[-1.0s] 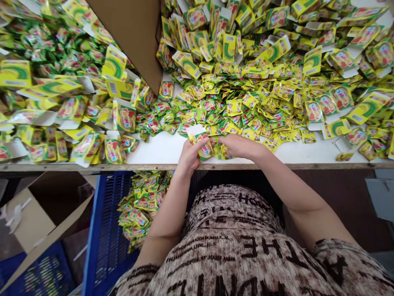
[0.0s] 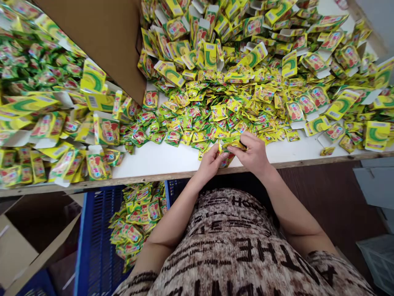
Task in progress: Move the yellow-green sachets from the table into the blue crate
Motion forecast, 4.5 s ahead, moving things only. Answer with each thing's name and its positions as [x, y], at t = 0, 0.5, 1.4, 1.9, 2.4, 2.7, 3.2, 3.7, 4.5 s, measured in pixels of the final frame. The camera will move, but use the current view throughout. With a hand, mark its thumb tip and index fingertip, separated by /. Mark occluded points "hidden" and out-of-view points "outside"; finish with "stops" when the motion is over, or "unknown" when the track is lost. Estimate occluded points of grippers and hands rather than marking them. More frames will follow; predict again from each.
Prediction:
small yellow-green carton: [225, 156] [222, 156] [228, 159] [221, 157] [221, 158] [221, 158] [166, 212] hidden hidden
bunch of yellow-green sachets: [232, 142] [224, 148] hidden hidden hidden hidden hidden hidden hidden
bunch of yellow-green sachets: hidden hidden hidden hidden hidden hidden hidden [213, 133] [237, 133]
left hand: [227, 154]/[227, 152] [229, 158]/[228, 152] [225, 156]/[226, 156] [219, 150]/[220, 145] [223, 158]/[224, 149] [222, 158]/[224, 151] [169, 204]/[173, 198] [118, 193]/[119, 188] [230, 132]/[227, 133]
right hand: [229, 146]/[240, 153] [230, 154]/[222, 150] [236, 159]/[234, 147] [225, 151]/[223, 146] [228, 151]/[224, 149] [229, 153]/[224, 151] [232, 131]/[229, 126] [212, 138]/[213, 126] [235, 133]/[236, 134]

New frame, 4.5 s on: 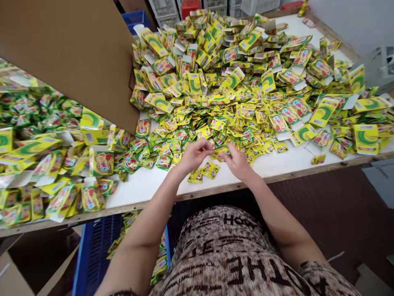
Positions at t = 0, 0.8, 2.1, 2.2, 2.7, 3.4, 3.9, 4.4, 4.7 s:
small yellow-green carton: [208, 146] [223, 151] [215, 179] [214, 178] [216, 178] [216, 178] [169, 217] hidden hidden
small yellow-green carton: [279, 124] [279, 124] [279, 124] [279, 124] [279, 124] [279, 124] [280, 124] [229, 144] [193, 186]
bunch of yellow-green sachets: [222, 152] [248, 144] hidden hidden hidden hidden hidden hidden hidden
left hand: [214, 152]/[212, 153] [227, 153]/[224, 150] [210, 171]/[219, 170] [212, 176]/[219, 169] [214, 169]/[217, 163] [214, 177]/[215, 169] [174, 206]/[178, 197] [121, 224]/[122, 219] [197, 191]/[195, 180]
right hand: [219, 153]/[221, 153] [246, 148]/[246, 145] [226, 170]/[225, 162] [225, 172]/[226, 165] [219, 168]/[220, 162] [217, 171]/[217, 169] [273, 131]/[278, 124] [231, 154]/[234, 139] [200, 186]/[188, 175]

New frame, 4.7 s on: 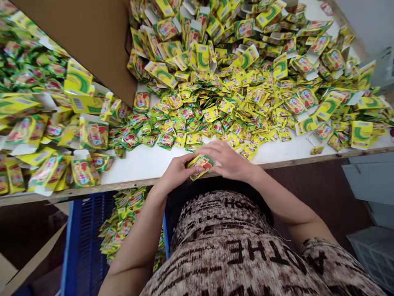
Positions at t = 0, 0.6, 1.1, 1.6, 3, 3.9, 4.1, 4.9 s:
small yellow-green carton: [201, 165] [185, 146] [188, 149] [200, 153] [214, 158] [215, 159] [214, 158] [218, 159]
bunch of yellow-green sachets: hidden [260, 120] [216, 157] [220, 147] [218, 147] hidden hidden hidden
left hand: [205, 169]/[202, 160] [185, 145]/[184, 142] [188, 148]/[186, 144] [202, 153]/[199, 149] [219, 156]/[219, 152] [215, 155]/[216, 150] [214, 151]/[213, 145] [220, 162]/[227, 155]
right hand: [209, 165]/[198, 153] [257, 119]/[259, 115] [218, 157]/[214, 154] [213, 153]/[212, 149] [223, 144]/[221, 149] [218, 155]/[218, 152] [218, 150]/[217, 147] [221, 135]/[220, 136]

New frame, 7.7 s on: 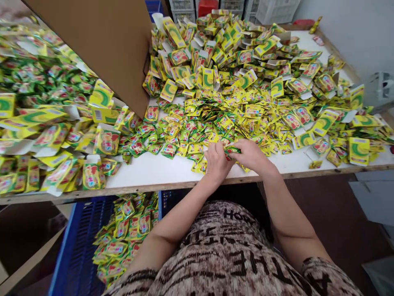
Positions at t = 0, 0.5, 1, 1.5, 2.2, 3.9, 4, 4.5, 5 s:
small yellow-green carton: [217, 150] [224, 163] [226, 167] [226, 167] [229, 169] hidden hidden hidden hidden
bunch of yellow-green sachets: hidden hidden hidden hidden hidden [223, 160] [224, 158] [234, 158] [230, 168]
left hand: [230, 155]/[224, 146] [232, 165]/[226, 157] [226, 163]/[229, 157] [226, 158]/[226, 155] [230, 167]/[230, 163] [91, 203]/[89, 191] [71, 197]/[65, 188] [186, 113]/[185, 114] [167, 102]/[167, 97]
right hand: [231, 153]/[233, 156] [223, 163]/[224, 164] [227, 163]/[227, 159] [227, 158]/[228, 155] [232, 159]/[230, 161] [225, 161]/[224, 159] [226, 158]/[219, 157] [233, 158]/[228, 149] [234, 165]/[230, 167]

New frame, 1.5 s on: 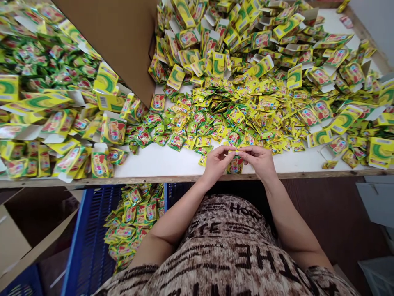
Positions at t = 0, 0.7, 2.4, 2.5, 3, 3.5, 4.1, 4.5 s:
small yellow-green carton: [175, 77] [175, 77] [175, 77] [175, 77] [175, 77] [175, 76] [174, 99] [227, 157]
bunch of yellow-green sachets: hidden hidden [232, 154] [232, 153] [244, 153] [239, 163] [245, 160] [242, 143]
left hand: [237, 154]/[237, 150] [240, 163]/[240, 159] [100, 191]/[98, 179] [81, 184]/[75, 176] [194, 103]/[193, 103] [174, 90]/[174, 85] [189, 98]/[179, 96] [239, 156]/[222, 154]
right hand: [238, 154]/[238, 151] [242, 155]/[240, 157] [234, 156]/[232, 154] [235, 153]/[227, 151] [243, 154]/[238, 144] [243, 160]/[239, 162] [243, 159]/[246, 161] [240, 142]/[242, 142]

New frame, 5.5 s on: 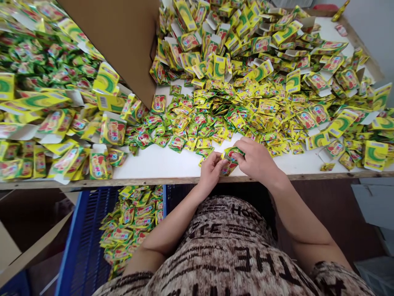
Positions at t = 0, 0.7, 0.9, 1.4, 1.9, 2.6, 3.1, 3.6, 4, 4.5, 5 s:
small yellow-green carton: [227, 164] [227, 165] [227, 164] [224, 162] [226, 168] [225, 164] [224, 165] [224, 165] [225, 167] [171, 214] hidden
bunch of yellow-green sachets: hidden hidden hidden hidden hidden hidden hidden hidden hidden [268, 142] [209, 162]
left hand: [227, 160]/[225, 159] [231, 165]/[228, 161] [234, 167]/[229, 163] [234, 167]/[230, 162] [231, 168]/[234, 157] [226, 156]/[224, 151] [228, 156]/[225, 156] [223, 165]/[226, 157] [226, 168]/[229, 162] [174, 206]/[179, 200] [133, 206]/[130, 204]
right hand: [235, 153]/[232, 154] [233, 154]/[231, 156] [228, 157]/[229, 160] [223, 177]/[226, 169] [233, 168]/[231, 166] [228, 158]/[228, 154] [229, 158]/[228, 155] [228, 163]/[228, 158] [230, 165]/[227, 165] [264, 141]/[270, 139] [207, 165]/[208, 158]

